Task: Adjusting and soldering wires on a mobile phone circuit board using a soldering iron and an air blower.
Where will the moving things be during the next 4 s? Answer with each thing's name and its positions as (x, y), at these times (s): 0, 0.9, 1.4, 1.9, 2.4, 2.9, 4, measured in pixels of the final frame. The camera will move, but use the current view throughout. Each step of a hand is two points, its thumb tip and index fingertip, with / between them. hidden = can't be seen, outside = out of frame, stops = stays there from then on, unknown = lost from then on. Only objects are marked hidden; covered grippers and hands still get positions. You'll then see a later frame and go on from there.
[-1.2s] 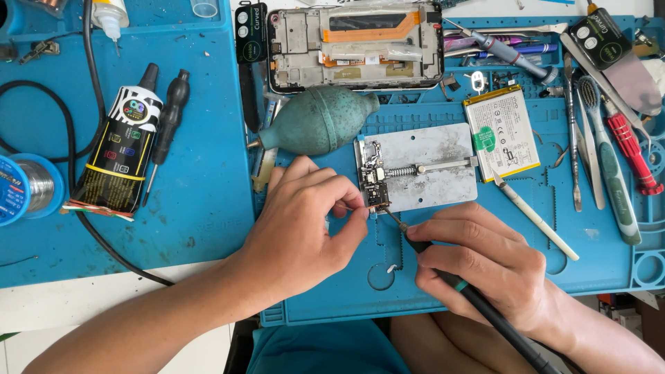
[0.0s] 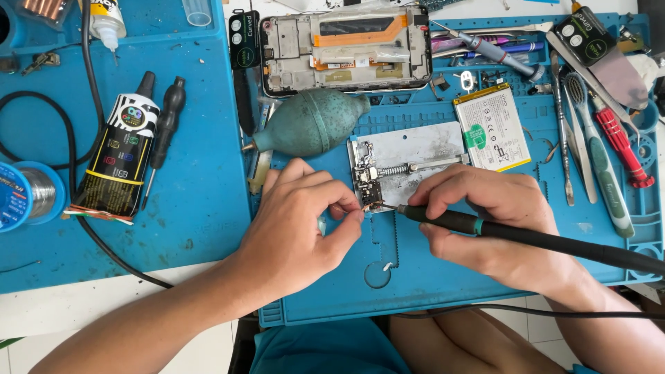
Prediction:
black soldering iron with green ring: (497, 231) (492, 247) (473, 279) (470, 281) (471, 278) (467, 281) (464, 284)
right hand: (424, 226)/(434, 222) (417, 234)/(432, 231) (411, 259)/(420, 257) (408, 258)/(419, 258) (406, 255)/(417, 254) stops

